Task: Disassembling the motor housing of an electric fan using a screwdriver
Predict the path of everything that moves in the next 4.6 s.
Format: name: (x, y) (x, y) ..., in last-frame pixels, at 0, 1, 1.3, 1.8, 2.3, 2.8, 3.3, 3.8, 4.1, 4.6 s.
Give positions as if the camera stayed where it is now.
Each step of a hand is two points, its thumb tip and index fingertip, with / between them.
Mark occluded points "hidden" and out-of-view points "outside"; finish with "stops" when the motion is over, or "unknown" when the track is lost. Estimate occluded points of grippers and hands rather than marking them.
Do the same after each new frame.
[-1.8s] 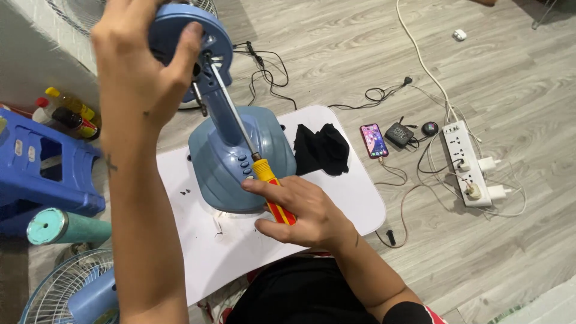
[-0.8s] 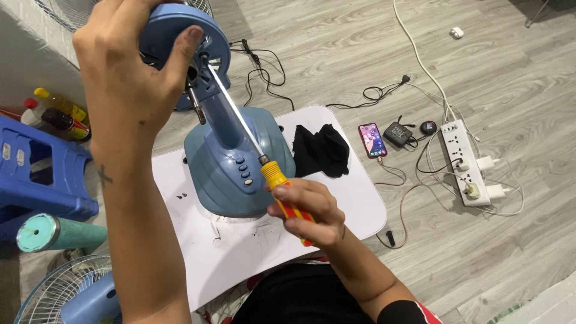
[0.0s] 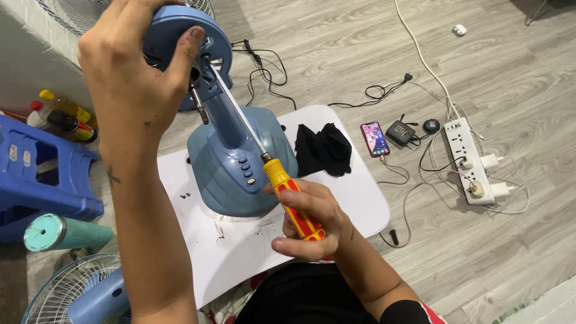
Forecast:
red and yellow screwdriver: (266, 158) (263, 160) (260, 162) (264, 155) (259, 156) (258, 152) (260, 150) (261, 148) (265, 139) (287, 137)
blue fan with exposed motor: (227, 124) (228, 125) (226, 125) (226, 124) (218, 124) (213, 125) (221, 120) (221, 120) (221, 120) (227, 118)
left hand: (197, 24)/outside (203, 23)/(178, 1) (201, 23)/outside (199, 26)/(178, 2) (199, 23)/(170, 5) (192, 20)/(167, 10) (229, 134)/(244, 117) (248, 120)/(256, 109) (211, 110)/(215, 107) (237, 96)/(204, 75)
right hand: (280, 218)/(275, 244) (277, 236)/(283, 250) (274, 261)/(283, 247) (269, 227)/(288, 239) (260, 229)/(271, 244) (270, 226)/(276, 224) (275, 206)/(272, 218) (265, 202)/(268, 207) (276, 187)/(275, 191) (309, 177)/(308, 180)

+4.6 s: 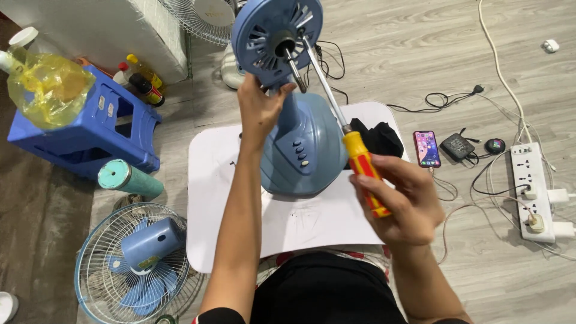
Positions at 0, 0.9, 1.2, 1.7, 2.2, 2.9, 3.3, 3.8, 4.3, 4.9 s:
red and yellow screwdriver: (347, 130) (397, 140) (392, 138) (386, 130) (386, 129) (389, 123) (386, 125) (393, 122) (395, 122) (389, 125)
left hand: (297, 84)/(270, 60) (293, 80)/(281, 63) (293, 83)/(284, 75) (296, 85)/(286, 77) (296, 86)/(286, 76) (295, 85)/(287, 82) (295, 86)/(287, 84) (293, 85)/(287, 90) (293, 86)/(286, 79) (295, 86)/(286, 83)
right hand: (361, 173)/(361, 176) (416, 170)/(431, 165) (412, 166)/(425, 163) (406, 160)/(420, 154) (408, 156)/(414, 149) (410, 158)/(438, 150) (407, 164)/(440, 152) (413, 155)/(445, 146) (416, 153)/(448, 140) (404, 151)/(429, 146)

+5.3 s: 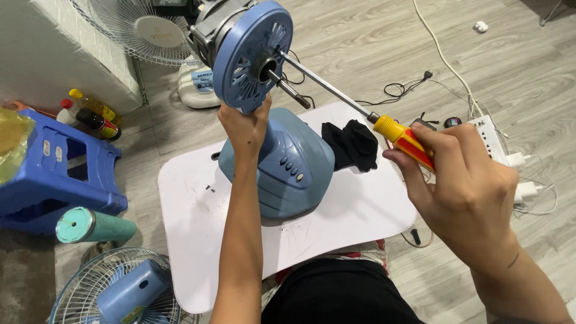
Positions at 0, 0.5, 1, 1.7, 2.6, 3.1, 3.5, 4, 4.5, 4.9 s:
red and yellow screwdriver: (373, 118) (361, 127) (370, 117) (372, 116) (376, 113) (381, 112) (378, 112) (356, 182) (331, 216) (321, 217)
small dark screw: (208, 187) (208, 187) (208, 187) (208, 187) (208, 187) (208, 187) (208, 187) (208, 187) (202, 186) (250, 202)
left hand: (266, 96)/(256, 93) (267, 98)/(254, 91) (268, 96)/(254, 91) (268, 98)/(253, 91) (269, 99)/(250, 86) (275, 96)/(240, 73) (275, 95)/(237, 73) (195, 184)/(198, 165) (200, 188)/(199, 188) (247, 208)/(248, 200)
right hand: (394, 144)/(424, 125) (382, 156)/(377, 115) (389, 134)/(389, 115) (386, 130)/(386, 101) (391, 135)/(372, 123) (393, 127)/(371, 122) (396, 118)/(367, 127) (370, 194)/(350, 187) (349, 228)/(334, 214) (342, 232)/(323, 215)

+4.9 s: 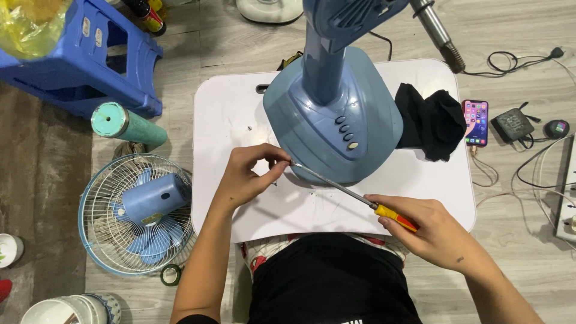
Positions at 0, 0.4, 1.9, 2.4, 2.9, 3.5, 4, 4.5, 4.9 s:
red and yellow screwdriver: (364, 201) (368, 201) (368, 203) (392, 188) (402, 154) (400, 152) (413, 153) (423, 159) (438, 171)
small dark screw: (292, 163) (295, 162) (295, 128) (334, 63) (348, 9) (343, 6) (360, 4) hidden hidden
left hand: (285, 166)/(289, 158) (290, 167)/(295, 159) (295, 136)/(306, 130) (326, 70)/(360, 56) (333, 22)/(370, 14) (329, 24)/(364, 6) (344, 44)/(366, 14) (346, 48)/(388, 37) (407, 175)/(424, 137)
right hand: (384, 225)/(368, 199) (388, 225)/(371, 199) (386, 237)/(405, 242) (399, 249)/(418, 261) (401, 213)/(430, 232) (400, 210)/(422, 230) (399, 217)/(449, 233) (421, 230)/(458, 234) (425, 252)/(473, 239)

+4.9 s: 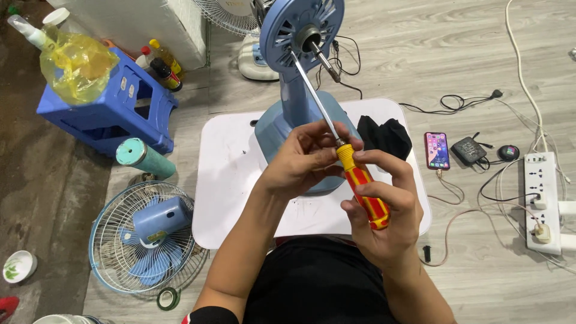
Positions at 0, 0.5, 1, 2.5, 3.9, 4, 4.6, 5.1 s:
red and yellow screwdriver: (339, 142) (343, 141) (343, 140) (341, 138) (398, 125) (402, 117) (415, 105) (413, 114)
blue fan with exposed motor: (297, 95) (297, 95) (297, 95) (297, 95) (315, 100) (314, 99) (311, 87) (308, 97)
left hand: (333, 155)/(345, 131) (324, 120)/(341, 93) (323, 109)/(332, 93) (305, 90)/(315, 68) (322, 97)/(285, 52) (325, 96)/(279, 42) (339, 67)/(245, 10) (309, 79)/(270, 27)
right hand: (340, 201)/(365, 185) (358, 205)/(370, 197) (349, 202)/(362, 201) (348, 196)/(366, 192) (424, 169)/(434, 151) (431, 162)/(438, 140) (444, 151)/(435, 116) (443, 143)/(427, 121)

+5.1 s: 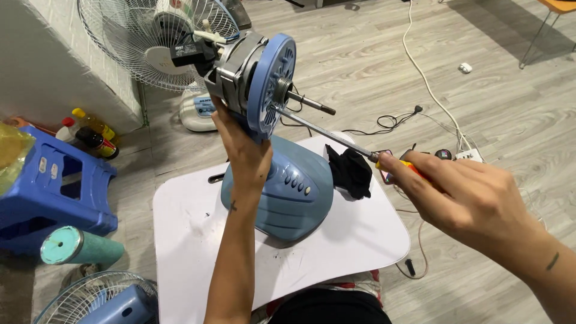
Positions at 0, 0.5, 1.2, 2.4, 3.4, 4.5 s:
red and yellow screwdriver: (372, 157) (373, 154) (370, 153) (362, 156) (357, 163) (362, 162)
left hand: (265, 132)/(219, 94) (263, 137)/(226, 97) (263, 143)/(233, 101) (260, 144)/(232, 100) (263, 136)/(233, 101) (261, 138)/(230, 101)
right hand: (403, 178)/(385, 162) (406, 174)/(402, 159) (400, 174)/(398, 146) (378, 192)/(390, 142) (384, 187)/(386, 160) (391, 197)/(403, 172)

